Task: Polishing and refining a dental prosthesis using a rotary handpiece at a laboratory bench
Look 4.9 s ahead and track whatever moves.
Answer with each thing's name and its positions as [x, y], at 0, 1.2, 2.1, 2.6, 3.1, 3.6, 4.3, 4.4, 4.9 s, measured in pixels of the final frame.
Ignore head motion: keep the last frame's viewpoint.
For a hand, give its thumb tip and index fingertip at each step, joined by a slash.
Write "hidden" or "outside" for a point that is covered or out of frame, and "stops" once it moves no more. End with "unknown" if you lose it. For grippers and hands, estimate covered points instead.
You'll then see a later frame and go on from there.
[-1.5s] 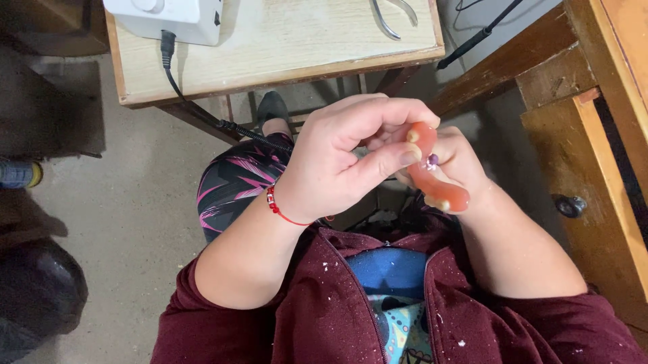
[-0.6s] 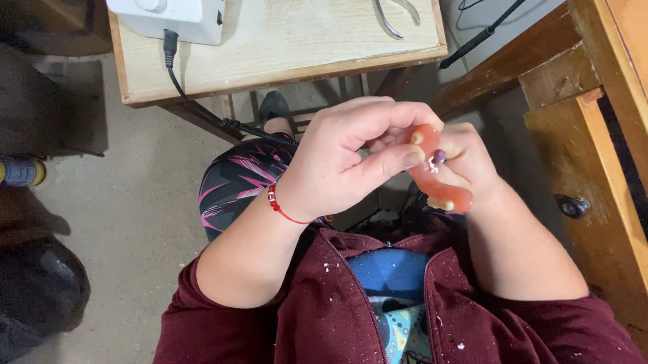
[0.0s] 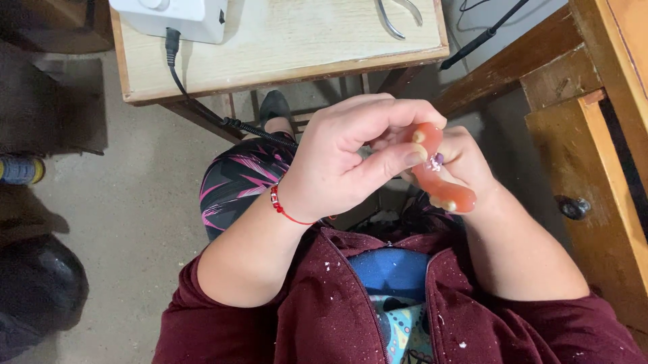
pink partial denture: [426, 176] [427, 176] [428, 180] [423, 176] [416, 171] [414, 170] stops
left hand: [428, 144]/[435, 137] [428, 143]/[438, 133] [426, 149]/[437, 121] [424, 143]/[434, 123] [418, 140]/[426, 134] [419, 139]/[421, 139] stops
right hand: [420, 169]/[417, 179] [429, 168]/[430, 175] [426, 168]/[428, 187] [423, 174]/[424, 180] [414, 147]/[421, 158] [415, 152]/[421, 162] [406, 153]/[433, 166] [405, 160]/[426, 167] [400, 160]/[436, 162]

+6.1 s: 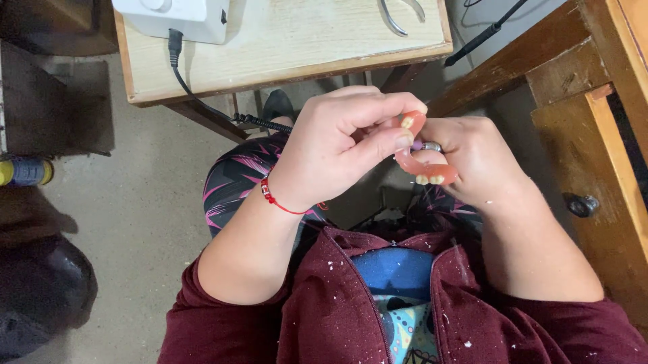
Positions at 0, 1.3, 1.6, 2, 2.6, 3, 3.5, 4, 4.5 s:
pink partial denture: [407, 162] [399, 174] [400, 174] [404, 170] [419, 171] [410, 176] [421, 179] [423, 176] [422, 168]
rotary handpiece with purple bur: [431, 147] [428, 161] [428, 158] [439, 156] [442, 157] [438, 168] [436, 163] [433, 163] [437, 153]
left hand: [413, 130]/[409, 138] [409, 134]/[434, 125] [413, 137]/[435, 126] [417, 133]/[438, 119] [418, 135]/[439, 114] [406, 140]/[430, 120] [415, 145]/[433, 124] [417, 140]/[433, 119] [420, 137]/[434, 113]
right hand: [402, 152]/[419, 156] [404, 173]/[418, 156] [401, 174]/[415, 155] [422, 179]/[437, 158] [428, 157]/[428, 162] [420, 182]/[411, 177] [419, 163]/[424, 185] [430, 165]/[419, 189] [427, 163]/[413, 174]

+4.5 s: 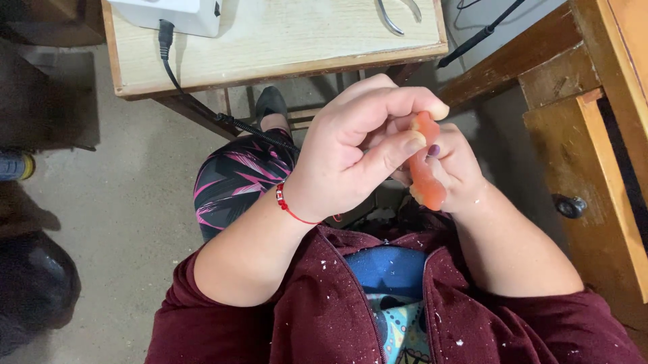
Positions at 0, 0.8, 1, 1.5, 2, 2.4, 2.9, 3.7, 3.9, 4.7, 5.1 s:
pink partial denture: [422, 165] [419, 165] [419, 165] [417, 162] [414, 160] [410, 166] [407, 164] [402, 170] [403, 169] [444, 139] [457, 139]
rotary handpiece with purple bur: [434, 151] [439, 148] [437, 149] [430, 149] [423, 152] [431, 143] [426, 146] [424, 157] [425, 155] [518, 124] [534, 119]
left hand: [421, 134]/[435, 110] [421, 133]/[437, 114] [421, 133]/[436, 111] [418, 128]/[434, 106] [414, 122]/[430, 104] [411, 128]/[420, 126] [407, 129]/[418, 123] [408, 135]/[420, 131] [410, 134]/[422, 129] [416, 142]/[402, 141] [422, 156]/[429, 100]
right hand: [426, 161]/[410, 172] [423, 160]/[419, 173] [421, 160]/[401, 168] [416, 161]/[400, 172] [410, 170]/[398, 171] [412, 145]/[415, 155] [412, 148]/[412, 154] [407, 157]/[419, 158] [406, 155]/[416, 154] [463, 121]/[457, 149] [483, 114]/[479, 147]

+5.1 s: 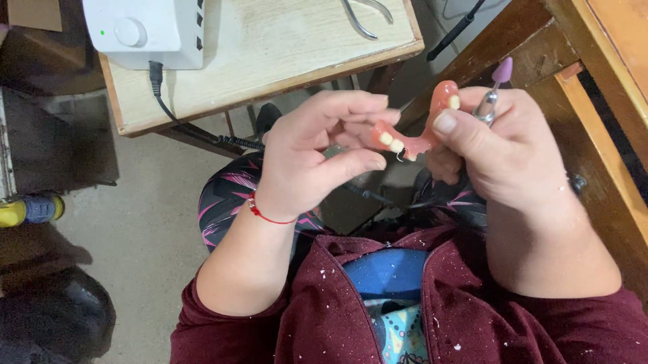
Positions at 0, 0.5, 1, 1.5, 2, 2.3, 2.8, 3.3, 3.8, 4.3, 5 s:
pink partial denture: [417, 142] [378, 136] [377, 139] [381, 143] [381, 148] [379, 149] [375, 149] stops
rotary handpiece with purple bur: [485, 113] [426, 135] [428, 146] [425, 148] [421, 153] [420, 153] [417, 155] stops
left hand: [389, 161]/[382, 109] [392, 156]/[375, 98] [385, 157]/[386, 97] [385, 158]/[392, 100] [381, 157]/[392, 106] [375, 156]/[391, 109] [373, 159]/[391, 112] [372, 162]/[390, 114] [378, 166]/[393, 115] [380, 163]/[393, 114] [373, 164]/[393, 119]
right hand: [435, 115]/[441, 146] [393, 136]/[380, 155] [389, 179]/[438, 154] [389, 176]/[416, 150] [387, 177]/[405, 149] [386, 173]/[422, 155] [383, 171]/[433, 159] [379, 173]/[433, 157] [383, 177]/[414, 154] [384, 177]/[405, 153] [383, 175]/[431, 158]

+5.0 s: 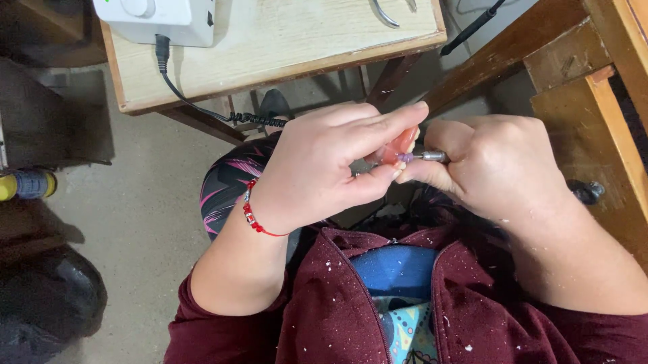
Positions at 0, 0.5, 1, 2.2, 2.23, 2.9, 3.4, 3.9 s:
pink partial denture: [398, 148] [397, 149] [401, 146] [407, 138] [408, 138] [417, 194] [410, 196] [409, 199]
rotary handpiece with purple bur: [433, 156] [432, 159] [434, 158] [488, 152] [486, 154] [433, 171] [427, 171] [427, 171]
left hand: [395, 159]/[425, 112] [397, 165]/[426, 116] [402, 162]/[429, 111] [394, 126]/[393, 119] [396, 127]/[397, 117] [402, 160]/[398, 155] [408, 166]/[395, 158] [410, 169]/[397, 160]
right hand: [400, 171]/[450, 156] [398, 174]/[434, 154] [401, 174]/[430, 151] [414, 159]/[414, 141] [412, 160]/[414, 144] [425, 198]/[423, 177] [423, 201]/[403, 174] [421, 204]/[410, 181]

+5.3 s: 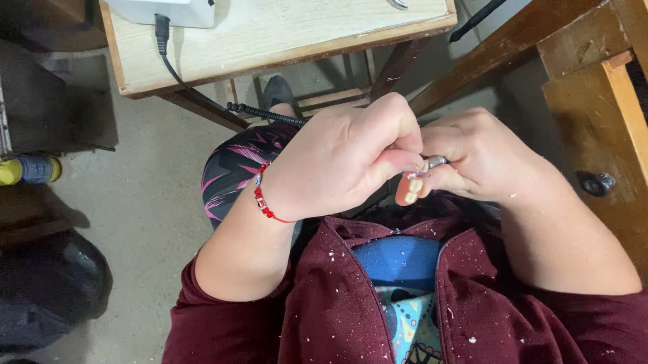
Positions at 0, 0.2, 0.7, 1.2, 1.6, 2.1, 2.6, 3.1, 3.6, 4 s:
left hand: [416, 152]/[404, 145] [418, 154]/[406, 145] [419, 155]/[408, 148] [425, 160]/[413, 151] [422, 164]/[408, 152] [417, 167]/[409, 151] [421, 161]/[405, 149] [420, 157]/[405, 146] stops
right hand: [422, 190]/[414, 168] [421, 190]/[417, 165] [416, 193]/[425, 163] [420, 191]/[425, 168] [422, 189]/[418, 174] [425, 192]/[415, 170] [418, 189]/[418, 174] [416, 194]/[423, 164] stops

